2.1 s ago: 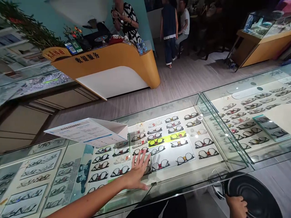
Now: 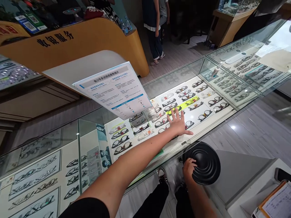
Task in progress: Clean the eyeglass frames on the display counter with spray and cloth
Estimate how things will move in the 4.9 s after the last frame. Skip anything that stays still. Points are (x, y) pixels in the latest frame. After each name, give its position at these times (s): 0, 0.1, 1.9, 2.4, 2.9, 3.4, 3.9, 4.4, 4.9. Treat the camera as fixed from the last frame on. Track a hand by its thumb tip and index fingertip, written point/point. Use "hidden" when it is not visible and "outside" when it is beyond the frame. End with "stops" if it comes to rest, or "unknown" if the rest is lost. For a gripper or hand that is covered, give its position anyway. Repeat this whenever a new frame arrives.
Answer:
blue and white advertising sign stand: (116, 92) (116, 92) (116, 92) (116, 92) (116, 92) (116, 92) (116, 92) (116, 92) (122, 94)
cream cleaning cloth: (277, 61) (277, 61) (276, 57) (280, 63) (243, 71) (237, 80) (230, 82) (223, 91) (222, 94)
round black swivel stool: (201, 163) (199, 165) hidden hidden hidden (168, 168) stops
left hand: (196, 136)/(182, 110) (196, 136)/(182, 110) (153, 144)/(151, 129) unknown
right hand: (180, 162)/(184, 160) (179, 164)/(183, 161) (246, 65)/(246, 70) (255, 62)/(258, 62) (228, 78)/(231, 83) (210, 73)/(219, 68) (210, 78)/(209, 78) (203, 89)/(203, 88) (201, 91)/(201, 91)

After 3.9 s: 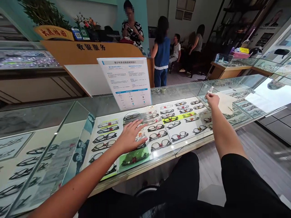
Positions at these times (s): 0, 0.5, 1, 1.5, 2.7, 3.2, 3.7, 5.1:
blue and white advertising sign stand: (127, 82) (127, 82) (128, 84) (103, 85) hidden outside stops
cream cleaning cloth: (224, 103) (217, 108) (216, 108) (215, 107) (212, 108) stops
glass-fronted drawer with white trays: (175, 154) (175, 154) (175, 154) (175, 154) (175, 154) (175, 154) (177, 153) (174, 175)
left hand: (147, 137)/(147, 125) (139, 125)/(137, 117) (126, 104)/(122, 100) (102, 107)/(101, 104) unknown
right hand: (206, 96)/(206, 96) (200, 102)/(200, 102) (198, 103)/(198, 104) (198, 102)/(198, 102) (221, 105)/(218, 101) (165, 168)/(164, 178) (172, 147)/(175, 148) (178, 175)/(181, 171)

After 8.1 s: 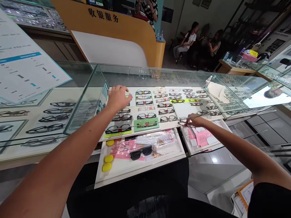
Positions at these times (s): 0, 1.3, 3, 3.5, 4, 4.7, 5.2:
bunch of dark eyeglass frames: (187, 122) (184, 101) (188, 99) stops
bunch of black and red eyeglass frames: (184, 101) hidden hidden hidden (178, 101) (177, 101) (181, 105)
left hand: (132, 95)/(129, 92) (130, 95)/(128, 92) (132, 93)/(123, 87) stops
right hand: (186, 124)/(186, 124) (188, 101)/(186, 102) unknown

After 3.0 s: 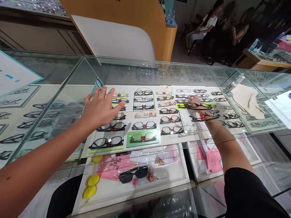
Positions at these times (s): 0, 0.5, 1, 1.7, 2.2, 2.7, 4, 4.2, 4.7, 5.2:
bunch of black and red eyeglass frames: hidden hidden (186, 104) (186, 103) (190, 110) (196, 119) (208, 151) (203, 95) (198, 91) (198, 87)

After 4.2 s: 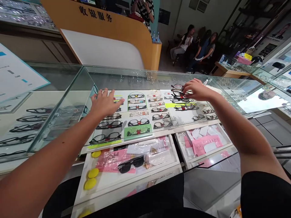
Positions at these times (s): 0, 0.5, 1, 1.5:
bunch of black and red eyeglass frames: (181, 91) (179, 91) (179, 88) (175, 90)
right hand: (183, 96)/(184, 98) (179, 95)/(180, 96) (181, 88)/(181, 87) (176, 88)/(173, 85)

